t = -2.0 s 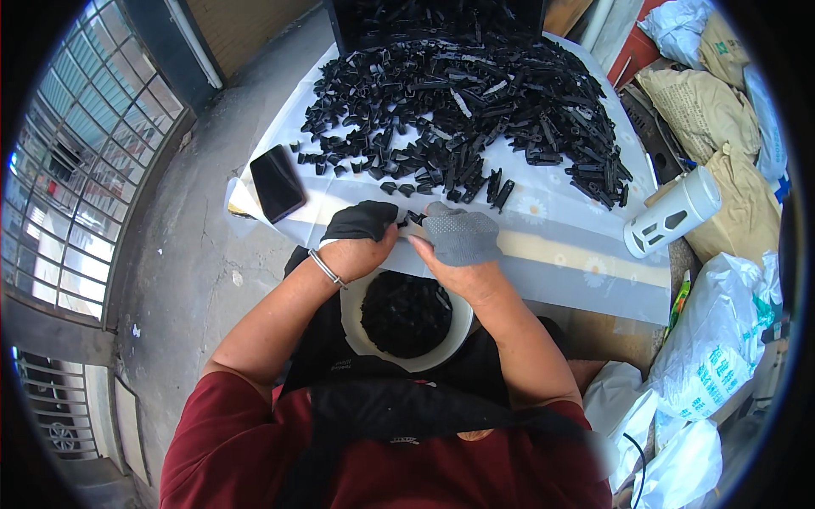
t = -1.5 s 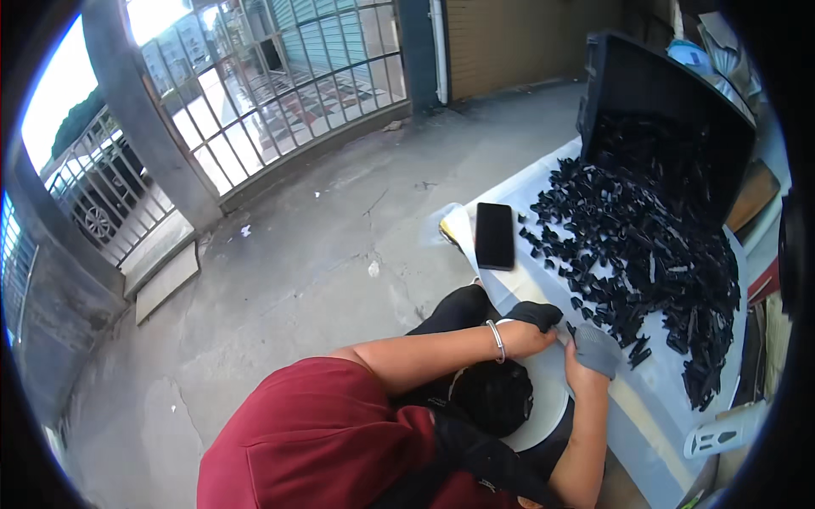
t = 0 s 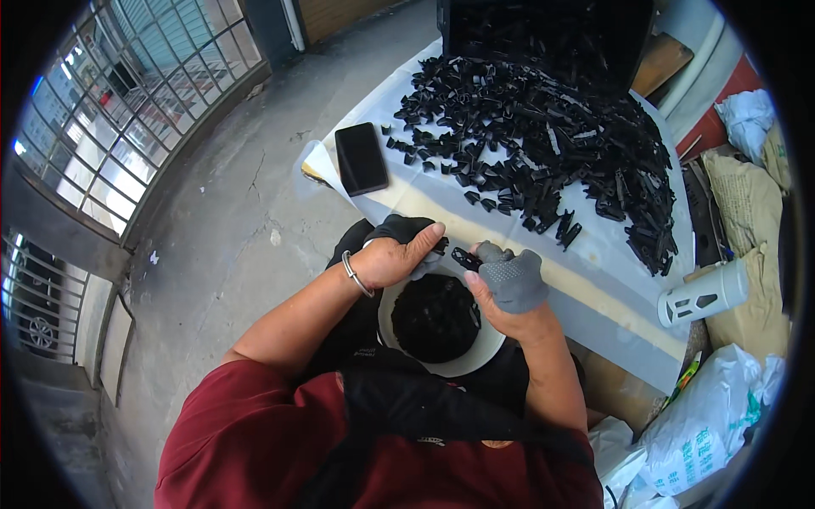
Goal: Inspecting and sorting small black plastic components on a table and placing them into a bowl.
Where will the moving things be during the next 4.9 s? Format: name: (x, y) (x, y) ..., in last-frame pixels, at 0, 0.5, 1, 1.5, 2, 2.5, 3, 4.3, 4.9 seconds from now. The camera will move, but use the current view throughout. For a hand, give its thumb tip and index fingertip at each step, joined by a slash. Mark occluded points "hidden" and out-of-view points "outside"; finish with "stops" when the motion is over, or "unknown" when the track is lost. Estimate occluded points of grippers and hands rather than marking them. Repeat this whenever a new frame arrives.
long black plastic clip: (466, 260) (476, 266) (479, 267) (498, 265) (495, 261) (484, 270) hidden hidden hidden
small curved black plastic piece: (441, 246) (461, 257) (464, 259) (470, 257) (473, 251) hidden hidden hidden hidden
long black plastic clip: (569, 235) (569, 235) (569, 235) (569, 235) (569, 235) (569, 235) (563, 230) (510, 256) (477, 265)
small curved black plastic piece: (488, 205) (488, 205) (488, 205) (488, 205) (488, 205) (488, 205) hidden hidden (466, 257)
left hand: (443, 226)/(437, 244) (464, 240)/(457, 250) (470, 237)/(456, 254) (475, 237)/(464, 251) (470, 235)/(468, 260) (479, 246)/(471, 265) (463, 205)/(467, 191) (501, 239)/(493, 252) (462, 238)/(453, 260)
right hand: (471, 273)/(475, 257) (480, 281)/(483, 263) (486, 282)/(489, 265) (493, 283)/(501, 262) (487, 279)/(496, 260) (482, 285)/(490, 267) (563, 239)/(572, 231) (502, 264)/(512, 245) (480, 281)/(488, 274)

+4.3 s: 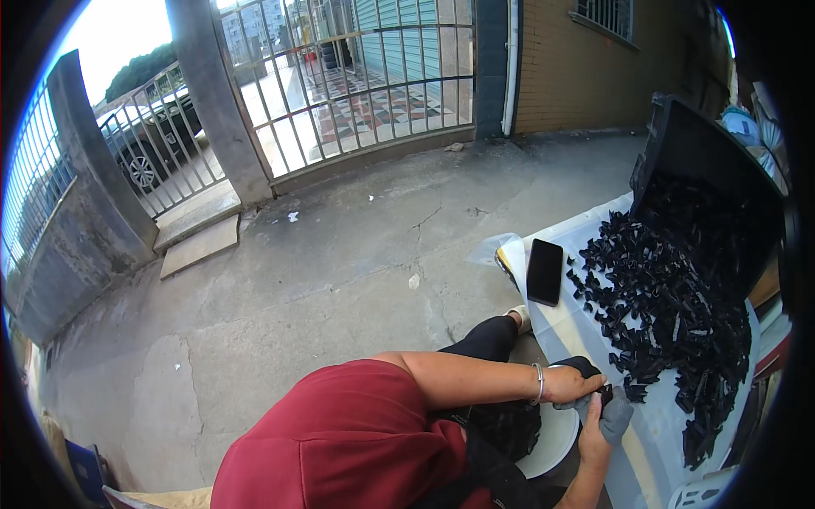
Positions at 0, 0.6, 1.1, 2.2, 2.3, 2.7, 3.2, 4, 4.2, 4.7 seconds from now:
long black plastic clip: hidden hidden hidden (609, 385) (604, 390) (583, 386) (589, 393) (581, 396) hidden hidden
small curved black plastic piece: hidden (613, 352) (613, 352) hidden hidden (582, 371) (590, 380) hidden hidden hidden
left hand: (605, 379)/(590, 388) (586, 363)/(566, 377) (572, 378)/(553, 376) (601, 374)/(589, 380) (602, 380)/(592, 389) (586, 360)/(570, 374) (595, 369)/(574, 381) (591, 380)/(575, 385) (576, 387)/(564, 385) (615, 364)/(619, 364)
right hand: (595, 398)/(608, 387) (578, 402)/(584, 400) (577, 401)/(583, 399) (599, 393)/(609, 385) (595, 395)/(605, 387) (583, 400)/(590, 394) (586, 403)/(598, 395) (577, 401)/(585, 405) (568, 404)/(577, 400) (623, 402)/(632, 390)

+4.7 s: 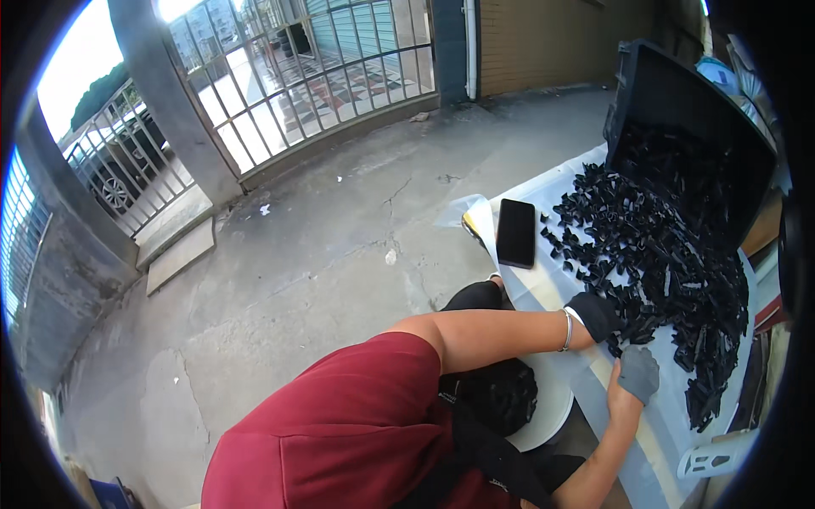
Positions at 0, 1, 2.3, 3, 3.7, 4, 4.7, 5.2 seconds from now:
long black plastic clip: hidden hidden (633, 354) (583, 364) (576, 360) hidden hidden hidden
long black plastic clip: hidden hidden (636, 343) (636, 343) (636, 343) (636, 343) (629, 351) (597, 359)
left hand: (604, 324)/(608, 324) (578, 320)/(564, 335) (588, 328)/(595, 326) (569, 355)/(578, 345) (586, 342)/(568, 352) (562, 352)/(543, 347) (584, 305)/(597, 287) (580, 351)/(592, 331)
right hand: (617, 363)/(625, 350) (582, 360)/(592, 348) (625, 358)/(634, 354) (566, 370)/(581, 356) (570, 370)/(583, 366) (572, 372)/(578, 373) (622, 358)/(629, 352) (588, 352)/(595, 347)

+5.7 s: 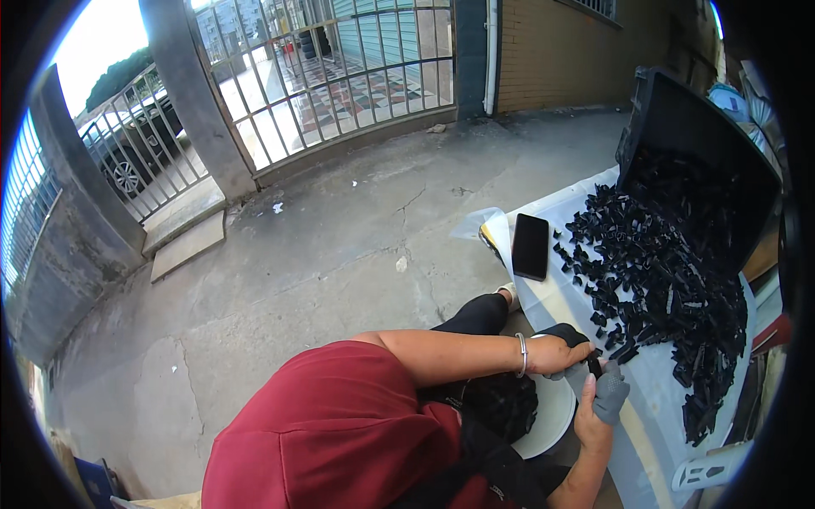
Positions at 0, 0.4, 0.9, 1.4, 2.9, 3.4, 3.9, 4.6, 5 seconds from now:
long black plastic clip: (617, 341) (617, 341) (617, 341) hidden (572, 368) hidden hidden hidden hidden
long black plastic clip: (623, 346) (623, 346) (623, 346) (623, 346) (623, 346) (616, 350) (581, 373) (584, 366) (582, 362)
left hand: (591, 345)/(577, 355) (582, 325)/(570, 347) (573, 352)/(559, 357) (579, 339)/(581, 332) (577, 358)/(561, 362) (589, 322)/(590, 320) (566, 368)/(590, 346) (584, 343)/(570, 354) (583, 339)/(569, 360)
right hand: (590, 377)/(598, 366) (576, 373)/(583, 370) (557, 379)/(565, 374) (603, 356)/(605, 348) (571, 374)/(579, 370) (622, 361)/(623, 350) (567, 380)/(580, 364) (578, 377)/(586, 372) (568, 376)/(580, 367)

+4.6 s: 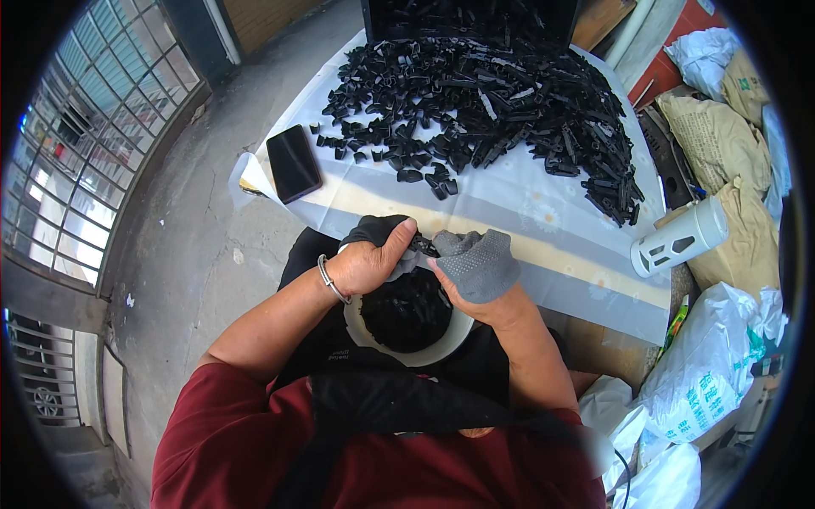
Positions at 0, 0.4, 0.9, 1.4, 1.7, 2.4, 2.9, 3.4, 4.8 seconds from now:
left hand: (411, 221)/(412, 237) (405, 219)/(413, 246) (405, 216)/(426, 239) (425, 230)/(417, 249) (405, 244)/(401, 257) (432, 257)/(417, 249) (460, 200)/(458, 186) (427, 206)/(423, 195) (438, 244)/(430, 224)
right hand: (433, 258)/(440, 246) (420, 265)/(427, 248) (429, 257)/(436, 243) (431, 266)/(434, 247) (405, 277)/(408, 252) (505, 151)/(517, 139) (537, 177)/(537, 167) (526, 197)/(527, 185) (439, 257)/(450, 236)

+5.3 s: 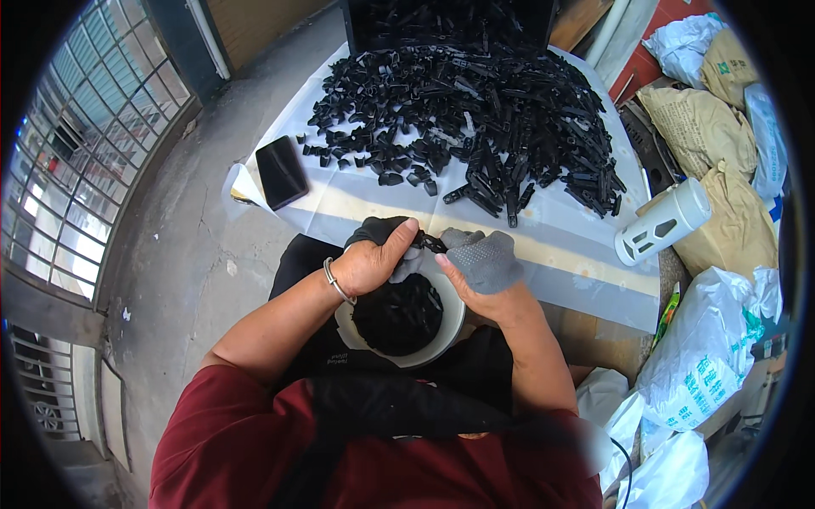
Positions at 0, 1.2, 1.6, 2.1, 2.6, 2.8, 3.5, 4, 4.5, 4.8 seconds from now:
long black plastic clip: (456, 195) (456, 195) (456, 195) (452, 185) (466, 204) (415, 246) (410, 253) (410, 258) hidden hidden
small curved black plastic piece: hidden hidden hidden hidden (392, 215) (393, 222) (397, 248) hidden hidden hidden
long black plastic clip: hidden hidden hidden hidden hidden (474, 208) (474, 208) (474, 208) (466, 215) (446, 217)
left hand: (411, 217)/(412, 248) (411, 222)/(407, 256) (405, 242)/(389, 246) (418, 203)/(414, 194) (396, 226)/(399, 203) (401, 253)/(403, 223) (392, 229)/(392, 255) (402, 238)/(396, 259) (393, 210)/(390, 205) (392, 216)/(388, 208)
right hand: (440, 262)/(446, 244) (428, 263)/(438, 256) (416, 266)/(422, 258) (462, 190)/(460, 181) (465, 207)/(465, 192) (414, 263)/(414, 238) (421, 269)/(427, 256) (415, 271)/(423, 259) (486, 218)/(483, 211) (456, 231)/(459, 223)

